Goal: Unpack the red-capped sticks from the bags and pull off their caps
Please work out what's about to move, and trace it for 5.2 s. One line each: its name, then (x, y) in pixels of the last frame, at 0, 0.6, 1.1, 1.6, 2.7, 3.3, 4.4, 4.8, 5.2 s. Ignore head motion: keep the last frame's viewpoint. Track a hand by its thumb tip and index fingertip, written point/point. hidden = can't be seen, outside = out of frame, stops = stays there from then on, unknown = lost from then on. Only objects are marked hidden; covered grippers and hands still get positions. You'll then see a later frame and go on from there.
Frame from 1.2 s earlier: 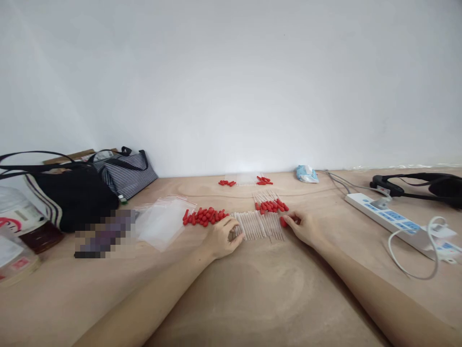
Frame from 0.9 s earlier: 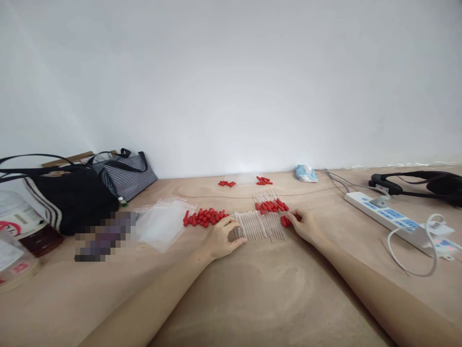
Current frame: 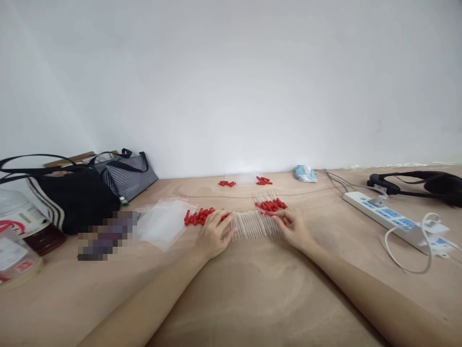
red cap: (278, 215) (250, 238) (257, 239) (291, 209) hidden hidden hidden hidden hidden
clear stick: (268, 214) (241, 238) (237, 238) (232, 216) hidden hidden hidden hidden hidden
red cap: hidden hidden hidden hidden (278, 204) (268, 220) (277, 224) (294, 207) (293, 215)
clear stick: hidden hidden hidden hidden (274, 198) (255, 218) (225, 224) (239, 215) (250, 225)
left hand: (234, 229)/(237, 216) (242, 240)/(241, 241) (233, 237)/(233, 243) (228, 222)/(234, 214) (242, 237)/(240, 225) (236, 228)/(241, 214) (222, 226)/(228, 224) (237, 220)/(243, 218) (250, 233)/(252, 231)
right hand: (275, 217)/(274, 220) (252, 242)/(249, 238) (263, 240)/(259, 241) (291, 213)/(292, 212) (277, 206)/(276, 205) (275, 220)/(270, 219) (277, 226)/(275, 228) (295, 211)/(295, 209) (293, 212)/(294, 217)

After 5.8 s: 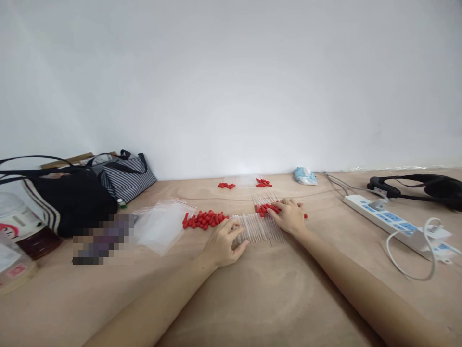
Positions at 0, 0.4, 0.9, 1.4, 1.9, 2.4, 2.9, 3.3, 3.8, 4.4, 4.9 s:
red cap: hidden (274, 208) (254, 233) (250, 245) (257, 245) (295, 206) (306, 212) (299, 213) (297, 219) hidden hidden
clear stick: hidden (270, 200) (242, 233) (240, 245) (240, 245) (236, 217) (245, 227) (247, 229) hidden hidden hidden
red cap: (305, 216) (302, 214) (302, 214) (302, 214) (302, 214) (300, 215) (298, 216) (297, 216) (292, 218) hidden hidden
red cap: hidden hidden hidden hidden hidden hidden hidden hidden hidden (283, 207) (250, 242)
clear stick: hidden hidden hidden hidden hidden hidden hidden hidden hidden (276, 201) (239, 243)
left hand: (246, 243)/(247, 231) (234, 245)/(237, 239) (236, 239)/(242, 229) (234, 245)/(240, 246) (227, 243)/(235, 246) (230, 226)/(237, 220) (245, 233)/(249, 230) (252, 240)/(251, 229) (250, 242)/(249, 227) (236, 242)/(235, 221) (237, 245)/(241, 244)
right hand: (270, 210)/(272, 208) (271, 209)/(271, 210) (261, 232)/(256, 233) (251, 247)/(248, 244) (263, 243)/(262, 248) (294, 211)/(293, 209) (299, 212)/(297, 213) (302, 215)/(300, 213) (296, 210)/(296, 216) (279, 206)/(277, 207) (251, 246)/(248, 241)

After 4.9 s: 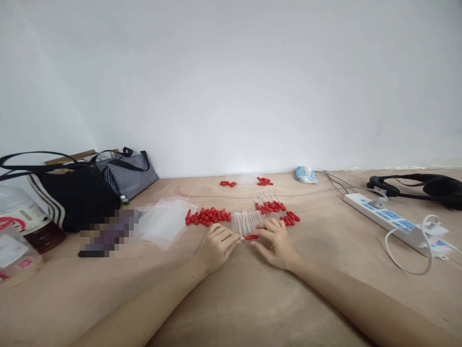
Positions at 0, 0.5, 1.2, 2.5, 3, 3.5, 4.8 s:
red cap: (251, 237) (248, 245) (270, 234) hidden hidden hidden hidden
clear stick: (240, 238) (238, 245) (225, 236) hidden hidden hidden hidden
red cap: hidden hidden hidden (280, 205) (278, 205) (273, 220) (266, 236)
clear stick: hidden hidden hidden hidden (273, 199) (260, 219) (219, 236)
left hand: (239, 240)/(242, 239) (236, 244)/(237, 249) (224, 238)/(227, 240) (252, 240)/(251, 228) (247, 250)/(244, 228) (252, 241)/(243, 212) (214, 239)/(218, 237)
right hand: (252, 242)/(249, 237) (253, 247)/(251, 247) (268, 237)/(267, 239) (279, 202)/(284, 208) (278, 203)/(280, 209) (273, 222)/(275, 223) (272, 238)/(266, 236)

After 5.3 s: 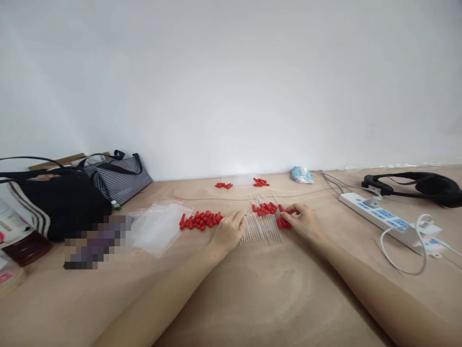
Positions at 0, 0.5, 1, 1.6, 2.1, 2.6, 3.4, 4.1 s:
red cap: hidden hidden (284, 206) (246, 246) (267, 234) (281, 217) hidden hidden
clear stick: hidden hidden (276, 200) (236, 248) (222, 244) (246, 219) (248, 226) hidden
left hand: (242, 219)/(248, 217) (266, 246)/(253, 232) (238, 257)/(233, 235) (233, 248)/(236, 248) (218, 245)/(221, 246) (241, 222)/(248, 221) (256, 240)/(252, 227) (237, 249)/(238, 239)
right hand: (283, 212)/(285, 212) (283, 206)/(286, 209) (281, 204)/(283, 209) (249, 248)/(244, 246) (267, 238)/(263, 238) (279, 220)/(284, 221) (294, 205)/(289, 204) (270, 204)/(273, 207)

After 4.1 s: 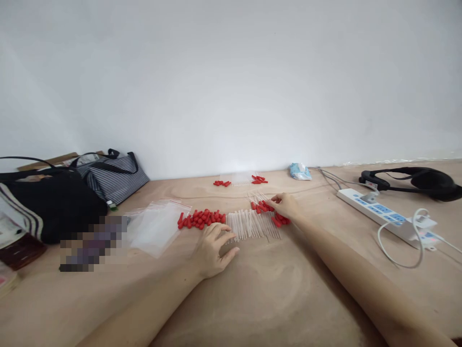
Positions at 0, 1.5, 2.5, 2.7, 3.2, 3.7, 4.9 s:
red cap: (271, 205) (250, 249) (283, 209) (284, 212) hidden hidden hidden
clear stick: (265, 200) (240, 249) (249, 219) (250, 223) hidden hidden hidden
red cap: hidden hidden hidden hidden (264, 207) (247, 242) (284, 206)
clear stick: hidden hidden hidden hidden (260, 199) (235, 242) (226, 221)
left hand: (236, 248)/(237, 238) (237, 247)/(236, 251) (248, 226)/(252, 216) (250, 236)/(251, 219) (223, 242)/(229, 231) (232, 246)/(236, 234) (226, 224)/(229, 217)
right hand: (268, 202)/(272, 205) (252, 250)/(251, 252) (284, 209)/(286, 210) (283, 206)/(284, 211) (264, 206)/(266, 210) (249, 243)/(249, 242) (286, 206)/(289, 208)

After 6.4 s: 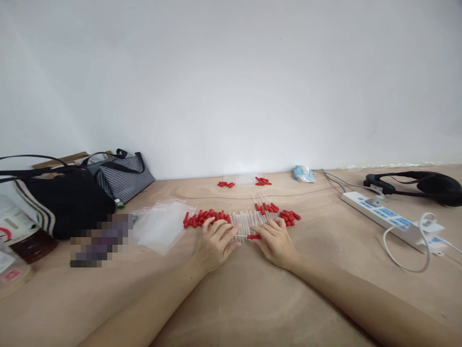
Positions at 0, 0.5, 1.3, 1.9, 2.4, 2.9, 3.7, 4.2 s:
red cap: (253, 237) (248, 245) (283, 203) (297, 206) hidden hidden hidden hidden
clear stick: (240, 236) (238, 245) (227, 217) (240, 225) hidden hidden hidden hidden
red cap: hidden hidden hidden hidden (277, 209) (258, 237) (264, 230) (293, 204)
clear stick: hidden hidden hidden hidden (273, 200) (244, 235) (225, 234) (239, 217)
left hand: (238, 241)/(242, 228) (236, 243)/(235, 246) (224, 222)/(229, 214) (243, 236)/(243, 226) (228, 225)/(229, 224) (235, 239)/(240, 230) (222, 237)/(224, 240) (237, 218)/(243, 216)
right hand: (255, 239)/(251, 232) (252, 246)/(248, 245) (286, 206)/(284, 203) (295, 203)/(297, 212) (274, 206)/(279, 208) (259, 237)/(255, 233) (265, 234)/(263, 237) (292, 207)/(294, 206)

